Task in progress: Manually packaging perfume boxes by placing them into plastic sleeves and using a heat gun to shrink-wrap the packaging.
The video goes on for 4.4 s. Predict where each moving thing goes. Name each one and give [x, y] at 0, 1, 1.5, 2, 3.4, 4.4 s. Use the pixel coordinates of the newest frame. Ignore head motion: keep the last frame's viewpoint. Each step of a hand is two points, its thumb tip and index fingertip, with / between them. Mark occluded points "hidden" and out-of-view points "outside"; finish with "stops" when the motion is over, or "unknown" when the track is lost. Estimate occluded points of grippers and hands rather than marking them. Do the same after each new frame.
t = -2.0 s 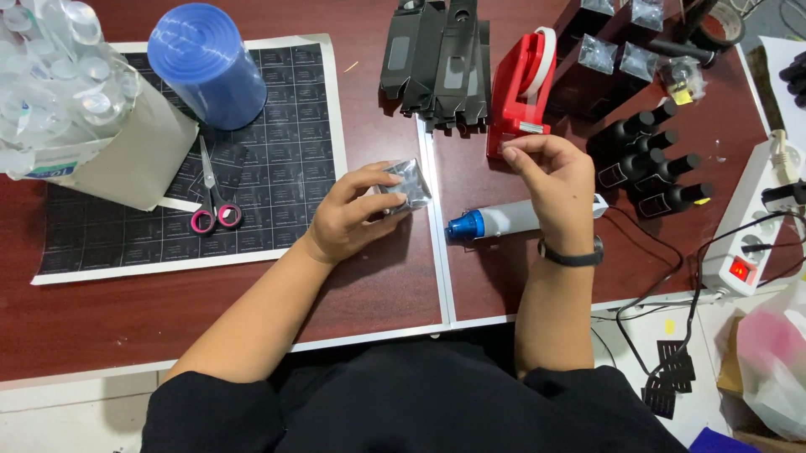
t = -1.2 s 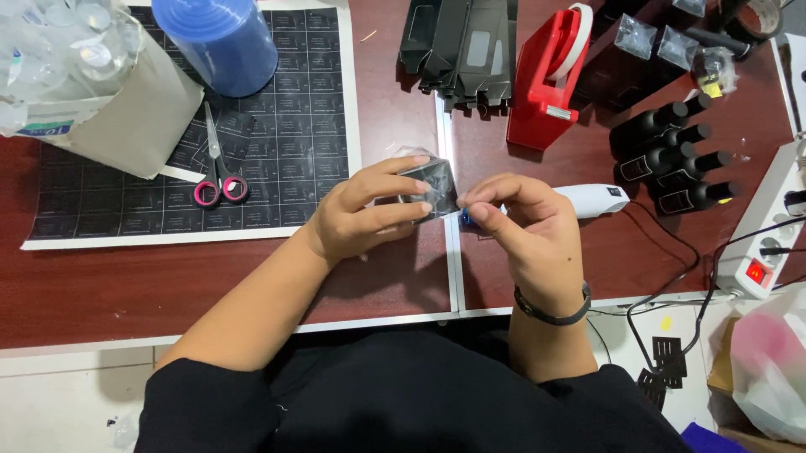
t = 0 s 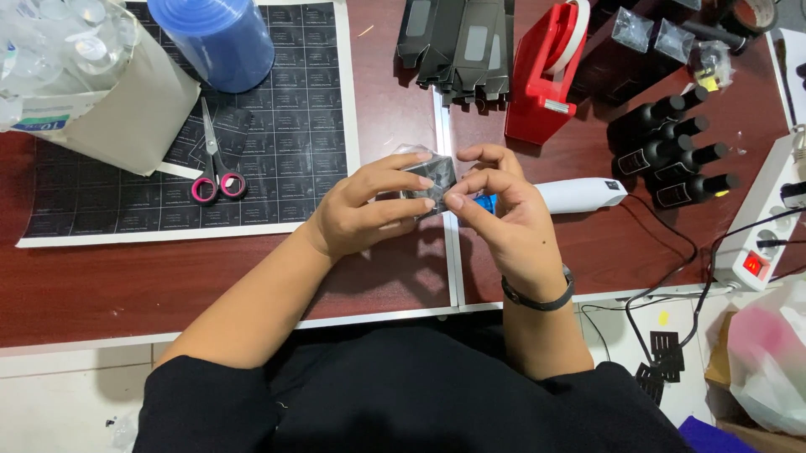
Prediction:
black perfume box in clear plastic sleeve: [426, 186] [424, 183] [425, 184] [421, 183] [416, 172] [417, 170]
left hand: [427, 212]/[432, 207] [427, 205]/[434, 205] [429, 209]/[435, 204] [425, 206]/[432, 198] [419, 199]/[423, 185] [423, 197]/[429, 191]
right hand: [449, 198]/[448, 198] [439, 186]/[452, 180] [434, 183]/[458, 137] [429, 176]/[447, 142] [426, 163]/[427, 131] [435, 181]/[436, 129]

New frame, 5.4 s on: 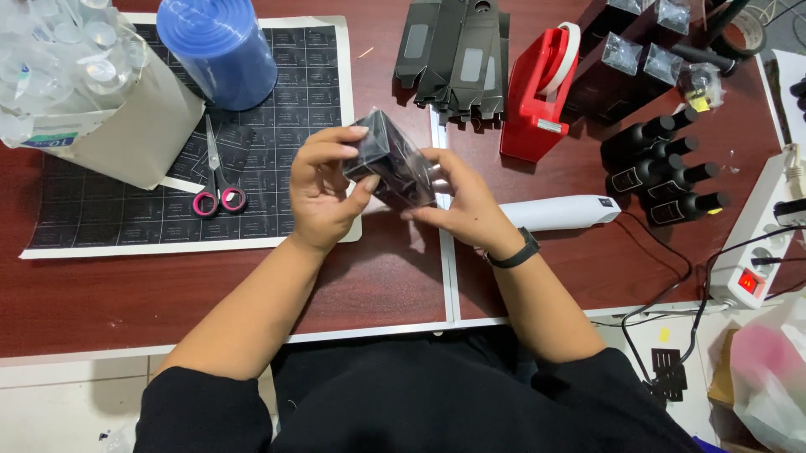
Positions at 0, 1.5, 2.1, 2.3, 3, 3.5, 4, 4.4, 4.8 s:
black perfume box in clear plastic sleeve: [389, 160] [396, 169] [395, 159] [386, 153] [402, 164] [414, 157] [417, 157] [415, 155] [413, 151]
left hand: [378, 178]/[348, 153] [417, 204]/[381, 162] [410, 194]/[381, 143] [404, 183]/[367, 135] [417, 193]/[389, 138] [393, 215]/[369, 151] [407, 222]/[389, 140] [415, 220]/[390, 142] [413, 217]/[385, 138]
right hand: [406, 216]/[409, 154] [429, 185]/[426, 136] [426, 183]/[439, 128] [391, 208]/[403, 151] [419, 183]/[423, 131] [429, 175]/[458, 113] [427, 175]/[454, 118] [423, 178]/[442, 131] [420, 176]/[438, 129]

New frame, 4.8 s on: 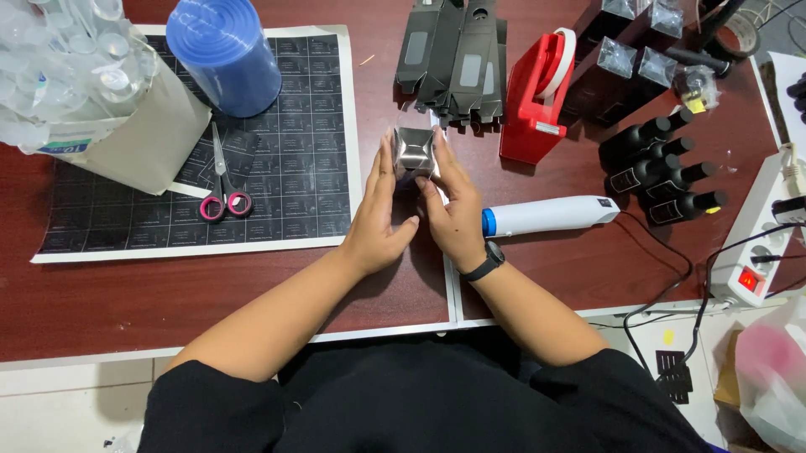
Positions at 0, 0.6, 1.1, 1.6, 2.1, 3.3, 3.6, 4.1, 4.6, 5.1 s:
left hand: [415, 218]/[387, 141] [416, 218]/[390, 139] [416, 215]/[395, 139] [417, 231]/[388, 151] [416, 224]/[388, 144] [411, 220]/[396, 144] [410, 220]/[399, 144] [401, 211]/[403, 146] [393, 206]/[408, 150] [390, 206]/[412, 154]
right hand: [422, 178]/[439, 132] [423, 172]/[433, 127] [424, 175]/[443, 124] [411, 189]/[437, 131] [421, 177]/[437, 130] [429, 169]/[423, 146] [425, 173]/[416, 144] [426, 180]/[416, 149] [438, 176]/[425, 157] [432, 179]/[418, 158]

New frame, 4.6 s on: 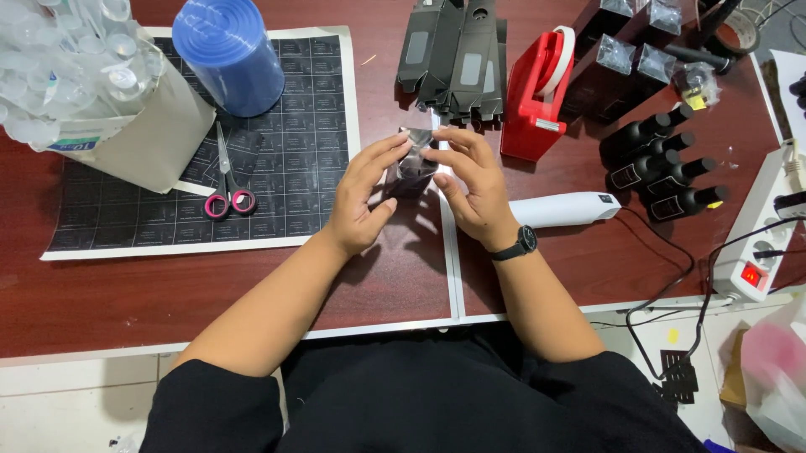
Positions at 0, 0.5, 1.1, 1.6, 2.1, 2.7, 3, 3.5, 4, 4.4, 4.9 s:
left hand: [394, 202]/[409, 146] [391, 202]/[413, 150] [394, 202]/[415, 152] [402, 201]/[414, 158] [407, 201]/[415, 163] [407, 178]/[411, 167] [408, 178]/[410, 168] [409, 176]/[413, 169] [411, 173]/[407, 170] [412, 173]/[410, 168] [391, 188]/[408, 165]
right hand: [439, 172]/[425, 153] [433, 175]/[419, 154] [433, 178]/[421, 153] [423, 185]/[428, 144] [421, 175]/[423, 167] [416, 183]/[420, 160] [419, 177]/[421, 169] [420, 170]/[423, 167] [419, 169]/[425, 169] [422, 168]/[439, 156] [431, 187]/[427, 168]

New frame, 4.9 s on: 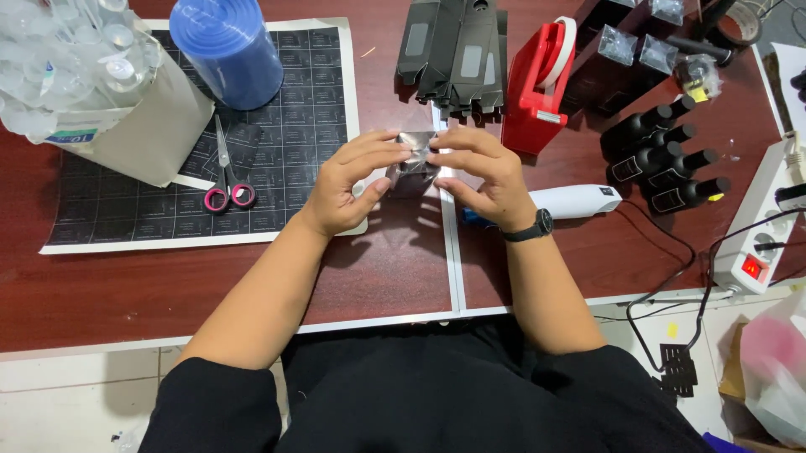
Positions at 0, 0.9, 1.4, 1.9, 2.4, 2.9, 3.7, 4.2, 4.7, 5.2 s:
left hand: [391, 180]/[408, 158] [389, 181]/[413, 162] [393, 180]/[416, 165] [395, 182]/[417, 163] [409, 177]/[418, 164] [408, 175]/[415, 168] [410, 161]/[407, 163] [415, 164]/[404, 157] [410, 165]/[394, 128] [405, 165]/[409, 137]
right hand: [432, 179]/[428, 160] [425, 190]/[416, 168] [426, 189]/[417, 170] [423, 184]/[424, 153] [415, 186]/[426, 158] [419, 173]/[425, 161] [424, 162]/[429, 161] [418, 161]/[428, 159] [413, 166]/[428, 120] [409, 168]/[410, 130]

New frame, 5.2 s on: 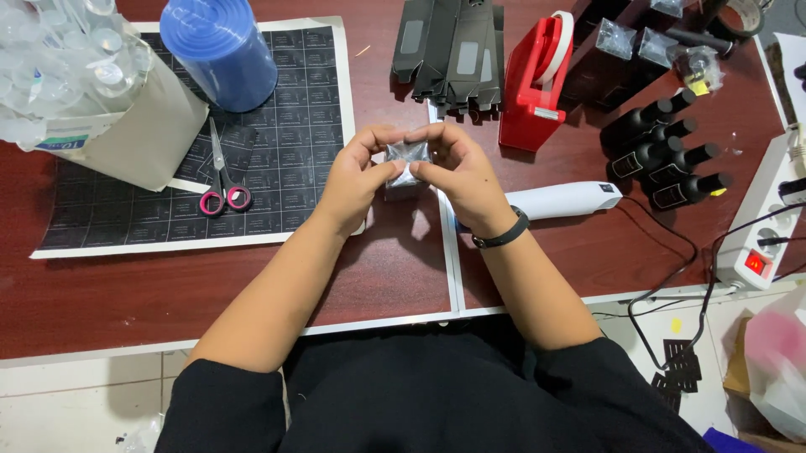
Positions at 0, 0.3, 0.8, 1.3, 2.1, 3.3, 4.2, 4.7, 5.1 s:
left hand: [401, 165]/[405, 137] [404, 165]/[405, 138] [405, 164]/[411, 132] [403, 164]/[404, 136] [402, 160]/[400, 146] [399, 161]/[394, 155] [400, 163]/[399, 163] [399, 178]/[410, 162] [416, 187]/[415, 159]
right hand: [405, 169]/[406, 130] [406, 163]/[408, 137] [411, 138]/[416, 130] [408, 139]/[407, 130] [411, 152]/[407, 146] [415, 160]/[415, 167] [418, 158]/[419, 171] [432, 149]/[420, 160] [441, 142]/[439, 161]

